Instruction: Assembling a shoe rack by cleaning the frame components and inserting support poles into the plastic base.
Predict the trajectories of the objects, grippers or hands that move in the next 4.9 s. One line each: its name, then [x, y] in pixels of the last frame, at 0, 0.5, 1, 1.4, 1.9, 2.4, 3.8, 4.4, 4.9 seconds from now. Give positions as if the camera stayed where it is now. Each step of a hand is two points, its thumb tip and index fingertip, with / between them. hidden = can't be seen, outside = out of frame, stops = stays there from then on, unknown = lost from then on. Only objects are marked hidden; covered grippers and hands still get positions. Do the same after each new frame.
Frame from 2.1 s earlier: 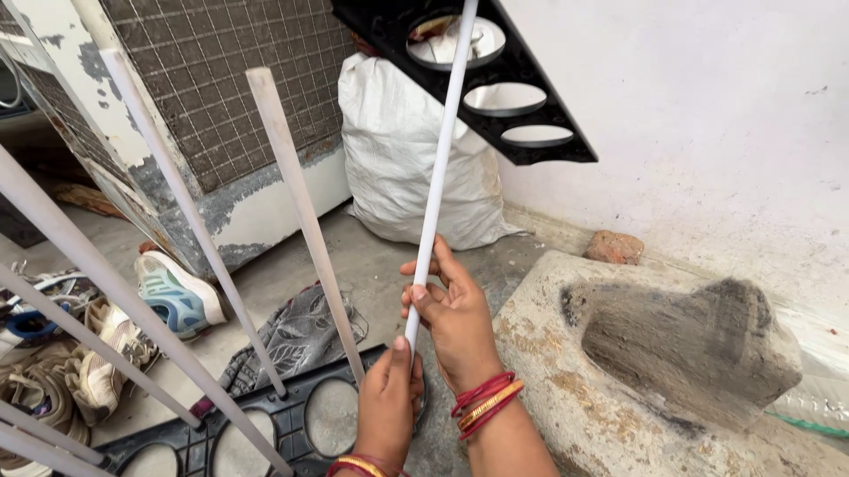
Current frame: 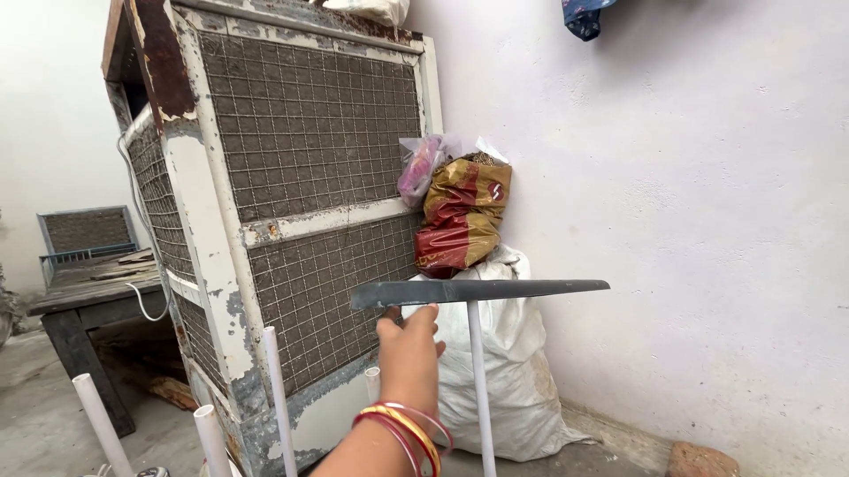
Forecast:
white plastic pole: hidden hidden [454, 394] [415, 366] outside outside outside outside outside
black plastic rack panel with four oval holes: hidden [479, 292] [448, 222] [391, 175] [452, 167] [490, 164] [549, 457] outside outside
left hand: [433, 310]/[402, 314] [409, 277]/[413, 288] [332, 227]/[335, 235] [225, 233]/[230, 238] [259, 260]/[269, 257] [278, 273]/[291, 262] [484, 413]/[498, 429] outside outside

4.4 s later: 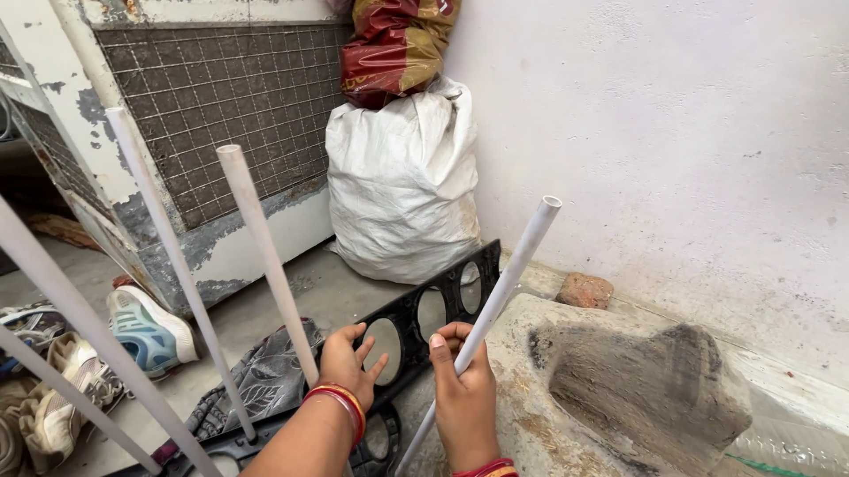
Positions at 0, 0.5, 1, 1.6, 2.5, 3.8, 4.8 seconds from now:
white plastic pole: [472, 343] [494, 333] [417, 307] [414, 305] [415, 311] [377, 319] [300, 259]
black plastic rack panel with four oval holes: [411, 325] [393, 325] stops
left hand: [355, 329]/[350, 330] [378, 421]/[398, 422] [272, 441]/[287, 438] [294, 404]/[295, 408] [312, 422]/[297, 404] [320, 470]/[310, 422] [311, 345]/[320, 341]
right hand: [436, 336]/[438, 337] [447, 331]/[432, 374] [367, 299]/[364, 341] [360, 303]/[363, 343] [353, 305]/[353, 342] [334, 316]/[344, 353] [272, 279]/[290, 308]

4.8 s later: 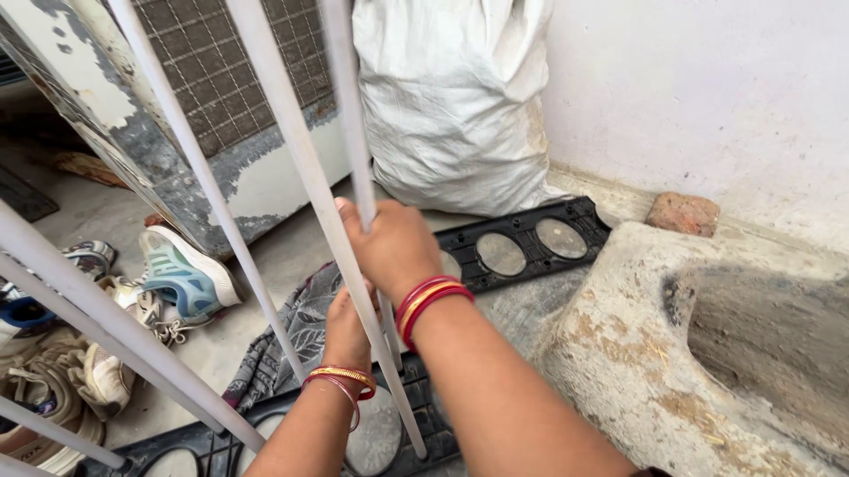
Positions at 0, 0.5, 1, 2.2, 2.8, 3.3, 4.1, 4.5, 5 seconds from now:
white plastic pole: [361, 179] [300, 176] [403, 94] hidden [322, 118] [322, 151] [317, 153] [320, 166] [319, 189]
grey and magenta patterned cloth: [292, 338] [292, 338] [292, 338] [292, 338] [292, 338] [292, 338] [273, 348] [396, 170] [430, 329]
left hand: [377, 280]/[384, 276] [366, 254]/[365, 244] [397, 241]/[397, 285] [314, 181]/[355, 201] [330, 191]/[368, 221] [329, 198]/[353, 231] [320, 197]/[338, 247] [328, 204]/[345, 248] [354, 213]/[356, 220]
right hand: [337, 201]/[359, 238] [282, 232]/[303, 247] [355, 112]/[394, 154] [268, 125]/[305, 157] [280, 150]/[336, 169] [384, 106]/[350, 110] [353, 322]/[355, 287] [466, 88]/[447, 73] [415, 348]/[409, 344]

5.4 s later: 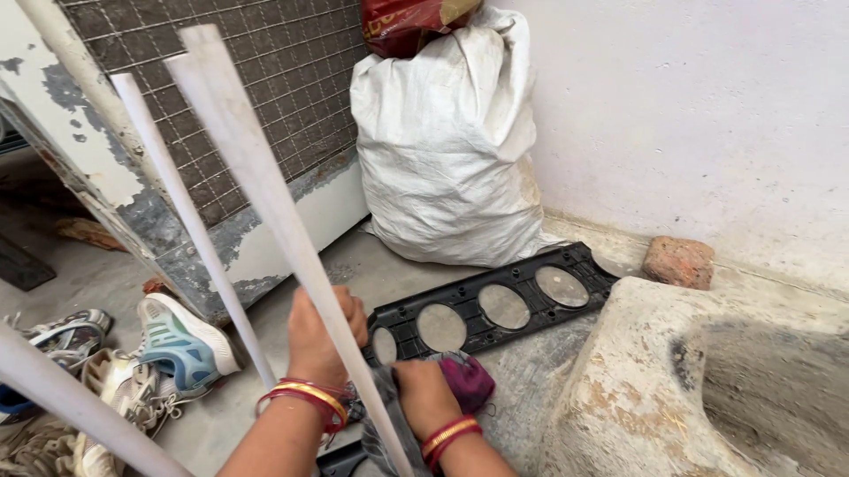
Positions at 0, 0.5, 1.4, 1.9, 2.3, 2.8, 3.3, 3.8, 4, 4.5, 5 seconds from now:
white plastic pole: [292, 258] [295, 257] [339, 208] [364, 208] [336, 231] [290, 224] [329, 244] [221, 318] stops
grey and magenta patterned cloth: [418, 391] [426, 402] [335, 272] [341, 247] [337, 280] [300, 259] [328, 337] [520, 300] [603, 286] [570, 358] [570, 358]
left hand: [343, 283]/[345, 313] [344, 290]/[340, 308] [378, 290]/[395, 282] [380, 285]/[403, 306] [359, 357]/[412, 383] [327, 359]/[387, 409] [313, 345]/[368, 399] [309, 348]/[371, 400] [321, 345]/[376, 402] [309, 333]/[369, 393] [318, 340]/[377, 402]
right hand: [399, 376]/[388, 376] [426, 423]/[415, 419] [306, 196]/[302, 131] [346, 113]/[339, 119] [321, 142]/[318, 163] [260, 133]/[259, 150] [356, 271]/[347, 247] [640, 252]/[661, 209] [806, 186]/[818, 156] [568, 300]/[613, 255] [485, 420]/[465, 400]

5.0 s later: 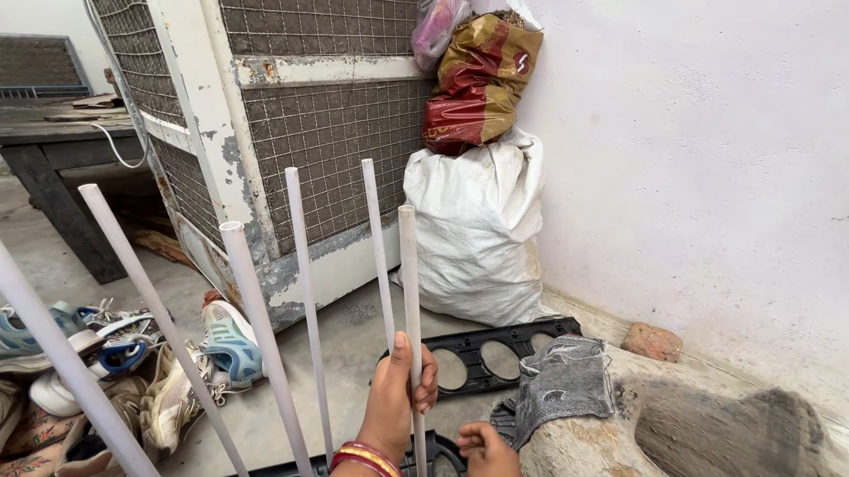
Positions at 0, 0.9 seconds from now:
left hand: [395, 331]/[422, 380] [434, 334]/[439, 351]
right hand: [479, 451]/[463, 431] [455, 395]/[458, 390]

